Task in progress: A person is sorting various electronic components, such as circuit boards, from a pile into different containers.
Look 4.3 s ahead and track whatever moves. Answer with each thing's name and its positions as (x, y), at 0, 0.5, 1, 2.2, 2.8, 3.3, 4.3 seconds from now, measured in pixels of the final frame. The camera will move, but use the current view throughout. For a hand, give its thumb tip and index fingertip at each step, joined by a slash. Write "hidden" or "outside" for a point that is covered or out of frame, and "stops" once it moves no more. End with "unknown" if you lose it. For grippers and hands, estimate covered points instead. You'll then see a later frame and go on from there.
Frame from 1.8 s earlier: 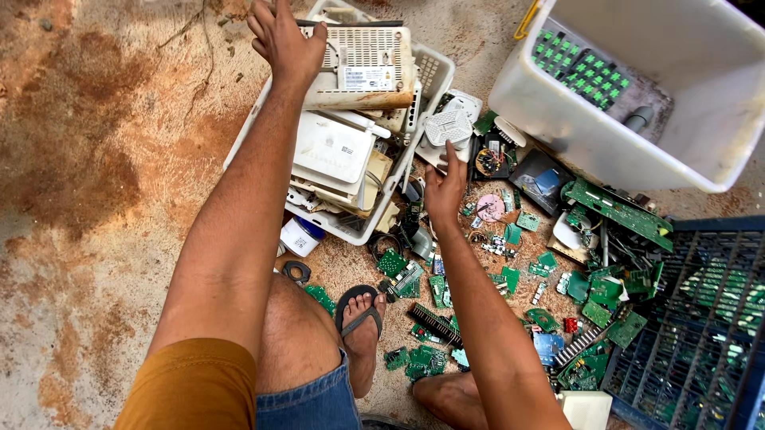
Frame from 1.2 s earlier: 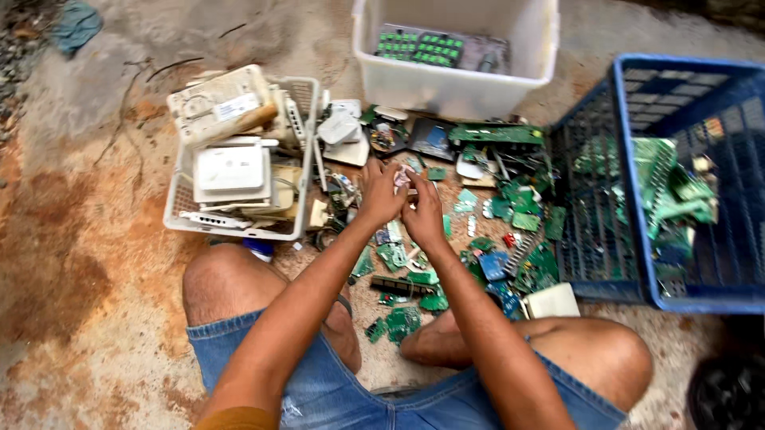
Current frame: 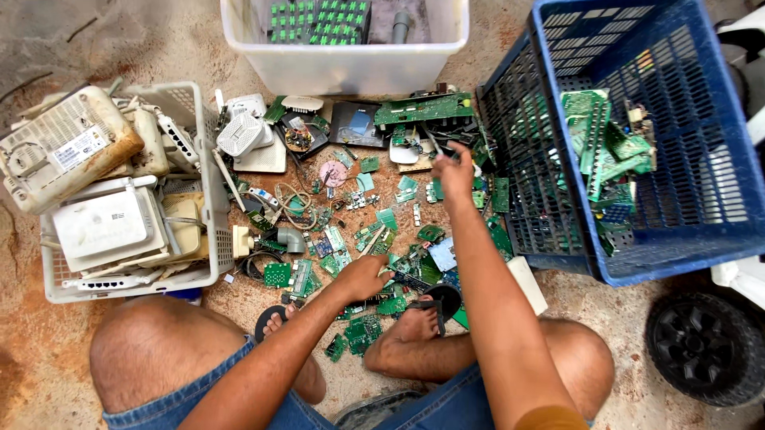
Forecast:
large green circuit board with capacitors: (423, 110) (424, 109) (425, 109) (429, 110) (406, 151) (340, 258) (354, 223)
left hand: (393, 274)/(387, 267) (381, 283)/(376, 275) (378, 278)/(375, 269) (396, 126)/(391, 120) (359, 173)/(350, 164) (271, 269)/(260, 253) (306, 273)/(269, 205)
right hand: (438, 159)/(451, 145) (424, 124)/(441, 109) (430, 125)/(440, 104) (444, 119)/(443, 111) (430, 183)/(428, 172) (463, 285)/(456, 273) (401, 261)/(396, 246)

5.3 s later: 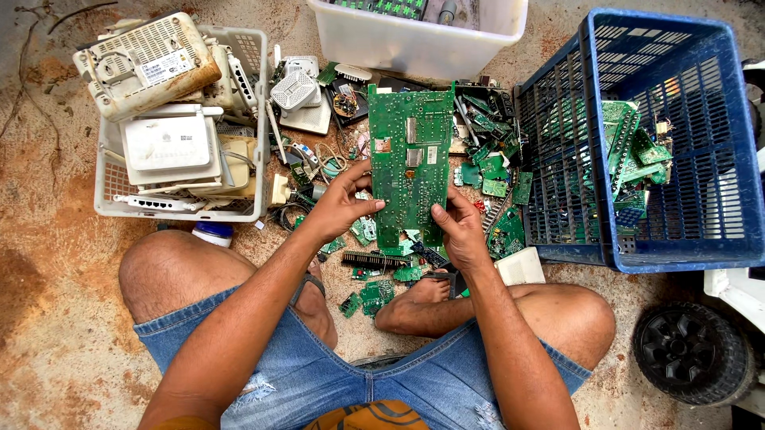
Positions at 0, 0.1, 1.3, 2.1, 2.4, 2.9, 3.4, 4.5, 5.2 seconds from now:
large green circuit board with capacitors: (411, 165) (410, 165) (413, 160) (384, 176) (381, 193) (397, 198) (405, 203) (406, 191) (473, 166)
left hand: (376, 205)/(374, 158) (376, 204)/(375, 159) (377, 203)/(377, 162) (409, 211)/(364, 153) (376, 207)/(380, 210) (363, 209)/(365, 210) (380, 186)/(369, 205) (373, 187)/(379, 190) (452, 163)/(454, 165)
right hand: (434, 201)/(432, 188) (434, 204)/(433, 189) (436, 202)/(435, 184) (393, 251)/(394, 203) (396, 251)/(392, 202) (428, 211)/(433, 185) (433, 208)/(443, 177) (422, 211)/(434, 177) (496, 204)/(505, 187)

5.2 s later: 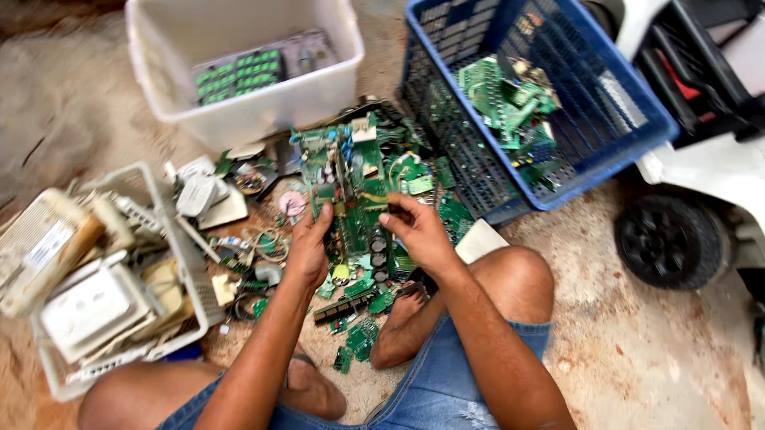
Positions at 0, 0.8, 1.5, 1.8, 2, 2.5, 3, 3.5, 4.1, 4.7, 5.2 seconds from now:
large green circuit board with capacitors: (347, 193) (555, 152) (556, 101) (542, 94) (531, 97) (537, 90) stops
left hand: (324, 201)/(332, 200) (522, 145)/(521, 157) (470, 182)/(456, 178) (362, 266)/(361, 264) (353, 305)/(358, 301) (358, 305)/(363, 304) (347, 278)/(349, 274) (305, 267)/(312, 261) (294, 282)/(305, 279) (259, 253)/(266, 251) (205, 215)/(211, 220)
right hand: (381, 217)/(382, 197) (589, 185)/(592, 172) (587, 123)/(586, 120) (562, 117)/(560, 109) (552, 116)/(547, 109) (554, 119)/(547, 115) (507, 113)/(544, 107) (341, 242)/(370, 197) (299, 284)/(287, 259) (299, 277)/(304, 256) (229, 214)/(225, 209)

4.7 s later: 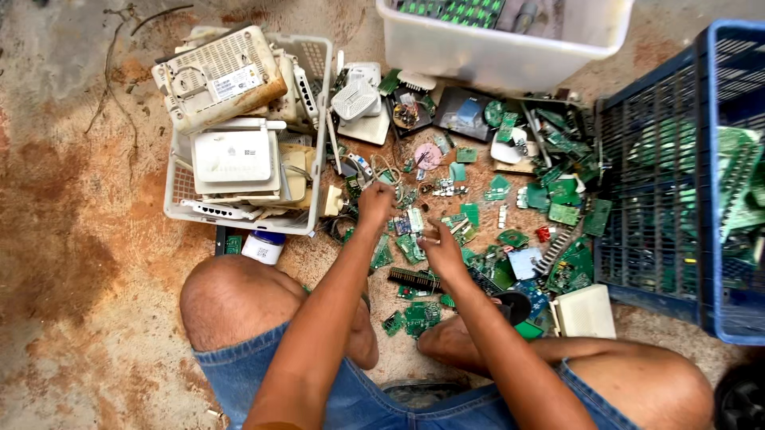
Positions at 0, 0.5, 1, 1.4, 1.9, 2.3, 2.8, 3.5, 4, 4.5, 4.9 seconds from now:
small white vented router with antenna: (354, 99) (354, 99) (362, 97) (392, 84) (489, 198) (482, 260) (475, 245) (471, 236) (462, 270) (461, 259) (461, 262)
left hand: (390, 191)/(394, 192) (354, 122)/(354, 128) (358, 114)/(351, 113) (380, 105)/(369, 99) (461, 209)/(447, 189) (449, 270)/(440, 249) (444, 254)/(432, 236) (445, 246)/(444, 230) (455, 260)/(469, 249) (465, 264)/(457, 220) (458, 257)/(472, 246)
right hand: (420, 239)/(430, 220) (381, 136)/(379, 129) (374, 110)/(380, 89) (399, 100)/(426, 78) (503, 214)/(520, 193) (500, 274)/(502, 256) (493, 256)/(495, 239) (480, 247)/(477, 240) (484, 254)/(487, 235) (493, 249)/(489, 238) (497, 248)/(491, 232)

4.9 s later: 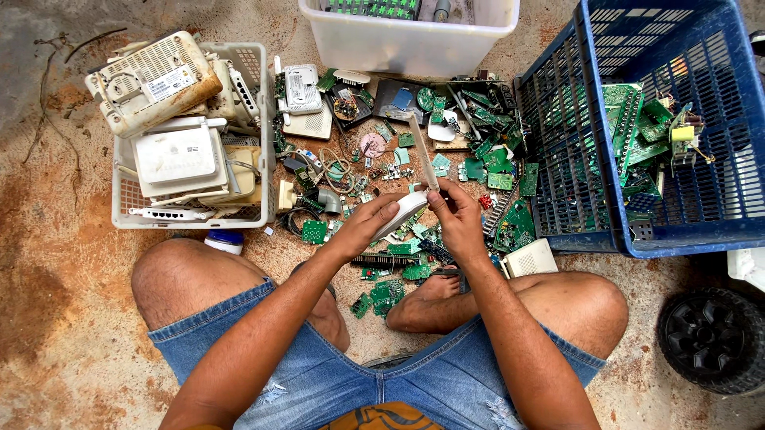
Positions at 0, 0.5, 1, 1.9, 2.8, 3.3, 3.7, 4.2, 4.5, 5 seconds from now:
small white vented router with antenna: (402, 211) (410, 222) (406, 216) (377, 190) (392, 196) (417, 151) (404, 94) (402, 96) (403, 13) (396, 14)
left hand: (396, 204)/(411, 198) (417, 234)/(416, 205) (397, 213)/(410, 209) (347, 174)/(379, 175) (367, 193)/(380, 173) (420, 143)/(410, 119) (414, 114)/(395, 42) (405, 123)/(403, 56) (397, 44)/outside (376, 24)/outside
right hand: (429, 192)/(423, 180) (432, 187)/(427, 195) (434, 186)/(429, 181) (400, 215)/(398, 198) (414, 204)/(414, 183) (399, 179)/(416, 147) (417, 131)/(420, 105) (420, 105)/(425, 93) (421, 25)/(431, 15) (405, 32)/(419, 22)

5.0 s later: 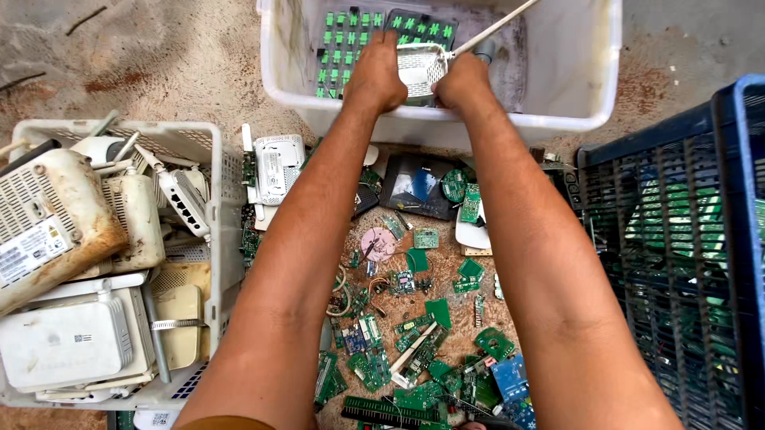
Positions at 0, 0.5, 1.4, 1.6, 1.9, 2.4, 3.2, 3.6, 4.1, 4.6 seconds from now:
small white vented router with antenna: (416, 70) (416, 79) (401, 79) (401, 79) (401, 79) hidden hidden hidden hidden hidden
left hand: (387, 89)/(393, 33) (400, 80)/(402, 35) (424, 163)/(414, 94) (378, 203)/(356, 155) (365, 324)/(346, 300) (375, 425)/(366, 377) outside outside/(350, 401) (366, 429)/(362, 393) (357, 420)/(360, 389)
right hand: (429, 92)/(449, 78) (438, 88)/(457, 74) (437, 93)/(442, 64) (422, 221)/(432, 193) (381, 387)/(377, 361) (382, 403)/(384, 380) outside/(362, 418) outside/(363, 416) (380, 404)/(371, 392) (369, 397)/(366, 380)

